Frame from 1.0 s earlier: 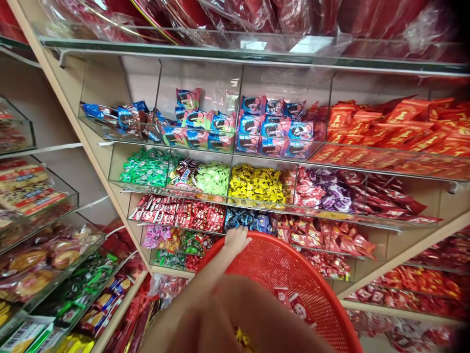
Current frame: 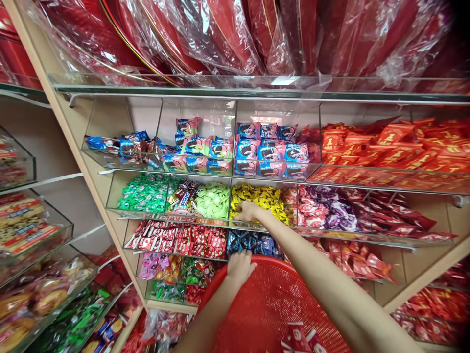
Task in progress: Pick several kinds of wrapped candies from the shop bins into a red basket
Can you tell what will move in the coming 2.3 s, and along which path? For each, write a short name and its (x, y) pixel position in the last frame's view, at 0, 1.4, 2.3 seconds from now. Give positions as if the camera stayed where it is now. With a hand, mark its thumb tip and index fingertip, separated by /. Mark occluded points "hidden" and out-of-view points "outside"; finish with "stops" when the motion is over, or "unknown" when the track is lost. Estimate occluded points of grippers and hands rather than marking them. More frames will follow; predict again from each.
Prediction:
red plastic basket: (266, 316) (272, 332) outside
handful of yellow candies: hidden (248, 210) (270, 342)
right hand: (233, 222)/(237, 213) (242, 209)/(251, 211) (274, 346)/outside

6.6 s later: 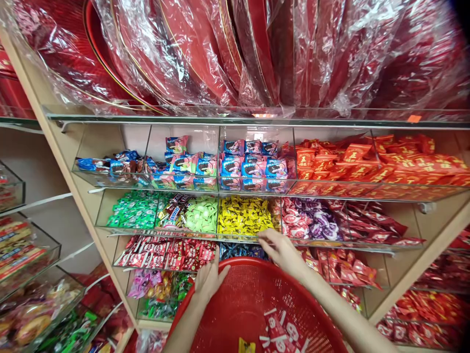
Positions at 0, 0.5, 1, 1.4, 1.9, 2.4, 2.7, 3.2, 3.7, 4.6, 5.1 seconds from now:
red plastic basket: (256, 316) (257, 320) (259, 326) (259, 331) (264, 343) outside outside outside outside outside outside
handful of yellow candies: hidden hidden hidden hidden (251, 216) (245, 251) (251, 330) outside hidden hidden hidden
right hand: (262, 242)/(256, 239) (249, 225)/(241, 211) (249, 222)/(243, 214) (248, 220)/(241, 211) (249, 218)/(245, 207) (249, 257)/(239, 239) (255, 343)/(239, 316) outside outside outside outside

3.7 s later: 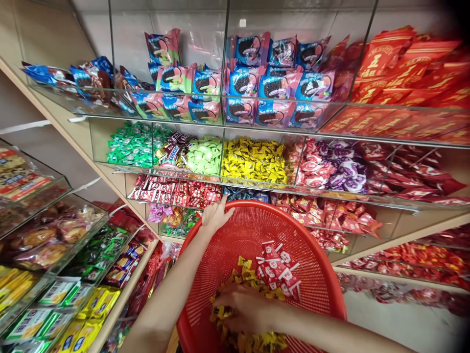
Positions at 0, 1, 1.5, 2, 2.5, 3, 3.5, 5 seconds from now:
red plastic basket: (260, 286) (258, 285) (257, 284) (258, 284) (258, 283) (259, 266) (257, 259) (256, 255)
right hand: (227, 328)/(215, 314) (227, 282)/(228, 276) (236, 273)/(235, 274) (237, 266)/(234, 263) (214, 303)/(210, 300) (208, 321)/(205, 302) (234, 195)/(231, 196) (246, 170)/(239, 162)

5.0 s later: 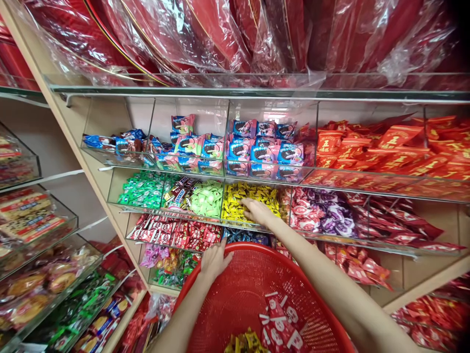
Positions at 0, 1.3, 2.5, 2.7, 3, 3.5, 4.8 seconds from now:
red plastic basket: (261, 312) (261, 337) (263, 331) (263, 327) (263, 323) (261, 315) (261, 316)
right hand: (246, 212)/(240, 204) (233, 338)/(218, 337) unknown

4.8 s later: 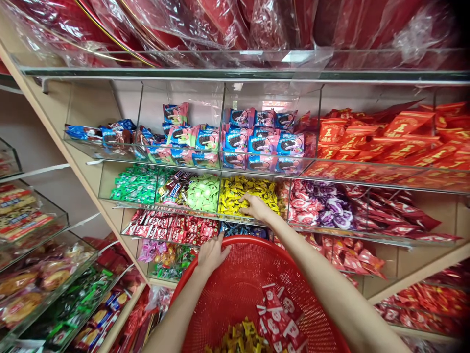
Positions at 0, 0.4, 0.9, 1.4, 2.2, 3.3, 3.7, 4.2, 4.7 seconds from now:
red plastic basket: (258, 308) (260, 320) (261, 338) (260, 338) (258, 311) (256, 307) (262, 330) (262, 340) (262, 330)
handful of yellow candies: (245, 204) (256, 197) (271, 316) hidden hidden hidden hidden hidden hidden
handful of yellow candies: hidden hidden hidden hidden hidden (257, 197) (238, 261) outside hidden
right hand: (240, 209)/(240, 202) (248, 201)/(250, 193) (273, 334)/(263, 315) unknown

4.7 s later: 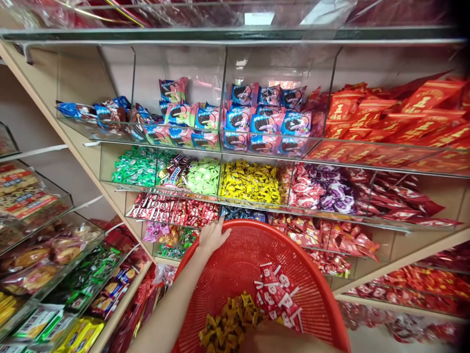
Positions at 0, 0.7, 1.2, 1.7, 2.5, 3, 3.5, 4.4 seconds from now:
red plastic basket: (257, 299) (253, 278) (253, 276) (254, 277) (255, 281) (255, 282) (256, 282) (252, 274)
handful of yellow candies: hidden hidden hidden (246, 194) (237, 199) hidden hidden hidden
right hand: outside (248, 196)/(243, 188) (249, 197)/(239, 192) (255, 198)/(243, 195) (242, 209)/(232, 202) unknown

